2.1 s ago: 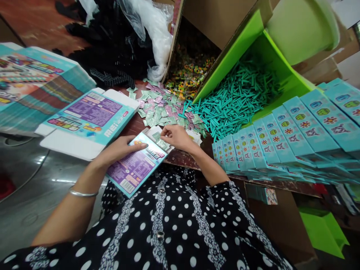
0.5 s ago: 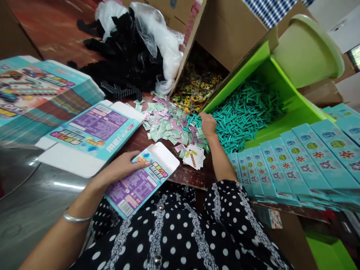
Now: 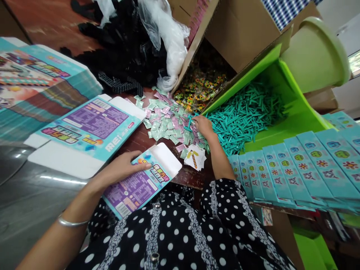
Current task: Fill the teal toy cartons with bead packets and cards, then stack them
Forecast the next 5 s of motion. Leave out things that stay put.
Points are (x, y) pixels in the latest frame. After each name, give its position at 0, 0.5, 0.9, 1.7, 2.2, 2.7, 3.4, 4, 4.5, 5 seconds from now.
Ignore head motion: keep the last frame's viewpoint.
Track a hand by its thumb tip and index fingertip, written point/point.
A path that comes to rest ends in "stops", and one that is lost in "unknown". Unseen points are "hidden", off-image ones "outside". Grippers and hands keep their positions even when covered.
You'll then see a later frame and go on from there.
teal toy carton: (141, 181) (141, 182) (140, 185) (141, 180) (158, 174) (154, 168) (159, 165) (150, 169) stops
teal plastic tool: (191, 120) (181, 111) (128, 71) (178, 103) (202, 111) (187, 124) (229, 168) hidden hidden hidden
black pegged plastic plate: hidden hidden (115, 83) (166, 129) (184, 157) (169, 149) hidden hidden hidden hidden
left hand: (151, 166)/(146, 166) (152, 165)/(145, 165) (152, 166)/(141, 166) (151, 161)/(144, 162) (161, 159)/(149, 158) (147, 153)/(138, 154) (152, 176)/(133, 167) (147, 163)/(135, 161) (152, 154)/(145, 157) (152, 155)/(145, 156)
right hand: (194, 122)/(190, 121) (173, 114)/(176, 115) (130, 91)/(127, 89) (173, 120)/(176, 115) (194, 131)/(184, 131) (192, 148)/(179, 147) (213, 170)/(204, 168) (201, 130)/(195, 125) (186, 104)/(185, 99) (212, 91)/(209, 90)

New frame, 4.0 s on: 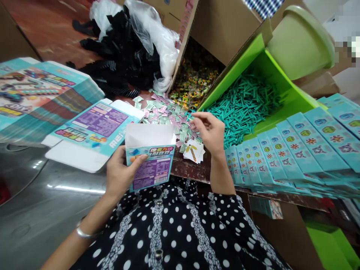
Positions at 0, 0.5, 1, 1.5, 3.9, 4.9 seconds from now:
teal toy carton: (150, 160) (154, 160) (153, 161) (158, 164) (162, 163) (164, 178)
colourful bead packet: hidden hidden (199, 92) (176, 134) (166, 164) hidden
left hand: (147, 153)/(136, 153) (152, 147)/(147, 151) (151, 148)/(147, 151) (159, 153)/(151, 149) (156, 171)/(140, 156) (155, 155)/(152, 151)
right hand: (193, 120)/(188, 116) (183, 102)/(181, 97) (204, 86)/(202, 86) (181, 118)/(176, 119) (186, 163)/(174, 165) (181, 152)/(175, 149)

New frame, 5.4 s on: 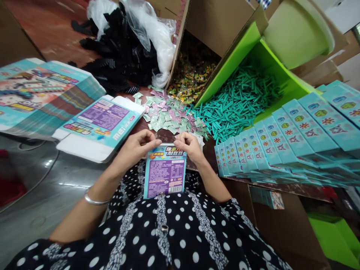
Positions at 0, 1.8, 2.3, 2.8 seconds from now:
teal toy carton: (165, 171) outside outside outside
right hand: (173, 143)/(179, 144) outside outside (250, 155)/(248, 144)

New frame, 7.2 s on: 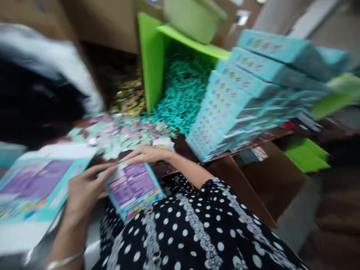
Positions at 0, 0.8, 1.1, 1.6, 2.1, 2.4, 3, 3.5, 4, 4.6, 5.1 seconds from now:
teal toy carton: (133, 189) (119, 186) (108, 168) (115, 209) (113, 211) stops
small pastel sachets: hidden hidden hidden hidden hidden hidden hidden hidden hidden (140, 120) (133, 126)
left hand: (121, 160)/(119, 162) (92, 175)/(86, 171) (70, 177)/(54, 170) (115, 189)/(110, 187) (115, 188)/(113, 187) (114, 187)/(114, 186) (114, 187)/(115, 187) (114, 188)/(114, 185) (114, 187)/(113, 186) stops
right hand: (124, 167)/(119, 168) (125, 172)/(116, 150) (143, 155)/(139, 145) (154, 162)/(154, 148) (164, 158)/(161, 148) (164, 158)/(162, 150) (155, 163)/(146, 155) (153, 159)/(152, 156) (162, 155)/(162, 158) (146, 125)/(145, 126) (137, 129)/(136, 130)

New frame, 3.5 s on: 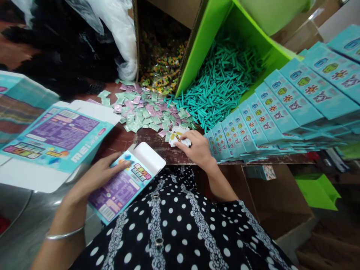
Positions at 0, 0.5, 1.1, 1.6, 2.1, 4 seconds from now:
teal toy carton: (125, 182) (126, 183) (127, 182) (126, 182) (136, 164) hidden
white pickaxe picture card: (181, 138) (179, 139) hidden hidden (155, 135) hidden
small pastel sachets: hidden hidden (170, 102) (161, 106) (151, 130) hidden
left hand: (133, 161)/(130, 157) (133, 160)/(129, 158) (134, 160)/(131, 160) (133, 160)/(130, 160) (139, 143)/(131, 147) unknown
right hand: (176, 147)/(175, 143) (179, 144)/(178, 147) (175, 109)/(172, 109) (165, 110)/(163, 111) (158, 127)/(156, 129) (200, 91)/(196, 93)

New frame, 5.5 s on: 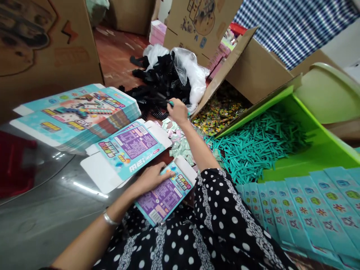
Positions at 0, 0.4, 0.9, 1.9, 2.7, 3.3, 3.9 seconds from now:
teal toy carton: (165, 192) (170, 184) (180, 185) (174, 185) (177, 186) (178, 190) (177, 203)
teal plastic tool: (170, 103) (219, 140) (244, 166) hidden hidden hidden hidden
black pegged plastic plate: (160, 111) (189, 139) (185, 156) hidden hidden hidden hidden
colourful bead packet: hidden hidden hidden (213, 129) (192, 165) (188, 170) (185, 174)
left hand: (176, 172)/(166, 174) (176, 167)/(166, 169) (185, 172)/(174, 167) (179, 170)/(168, 173) (181, 173)/(171, 170) (178, 174)/(169, 153) (169, 173)/(165, 180)
right hand: (169, 105)/(168, 104) (201, 139)/(205, 137) (263, 156)/(234, 157) (213, 130)/(212, 127) (192, 163)/(195, 167) (207, 158)/(199, 158) (196, 183)/(195, 179)

